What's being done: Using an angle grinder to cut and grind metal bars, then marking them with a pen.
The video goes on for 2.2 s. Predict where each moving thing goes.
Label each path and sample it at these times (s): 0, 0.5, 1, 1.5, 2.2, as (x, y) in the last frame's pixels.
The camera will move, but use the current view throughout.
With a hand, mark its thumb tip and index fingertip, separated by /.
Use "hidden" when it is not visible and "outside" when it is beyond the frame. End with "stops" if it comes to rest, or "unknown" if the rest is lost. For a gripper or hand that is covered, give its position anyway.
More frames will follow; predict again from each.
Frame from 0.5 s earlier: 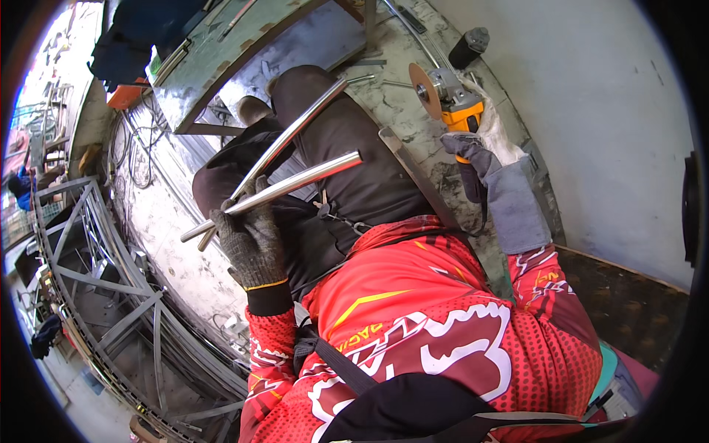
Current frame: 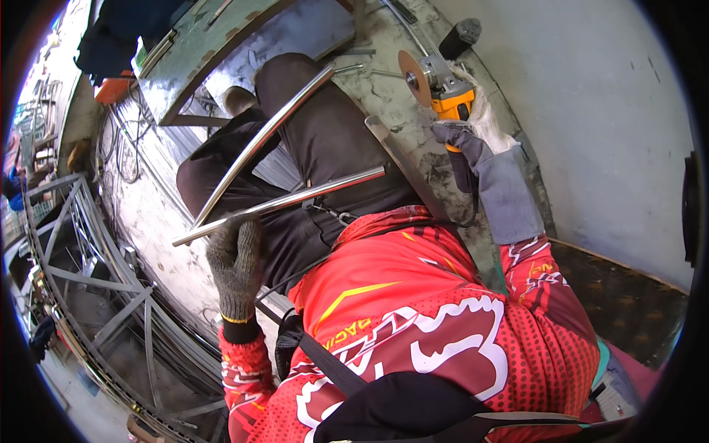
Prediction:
orange angle grinder: (443, 89) (439, 95) (431, 101) stops
shiny steel tube: (281, 203) (286, 171) (284, 159) stops
left hand: (256, 221)/(256, 211) (303, 166)/(296, 145) (309, 147)/(301, 137) (315, 147)/(305, 131) (316, 145)/(306, 129)
right hand: (433, 126)/(450, 68) (438, 121)/(440, 70) (425, 138)/(432, 75) (424, 143)/(430, 80) (425, 143)/(436, 80)

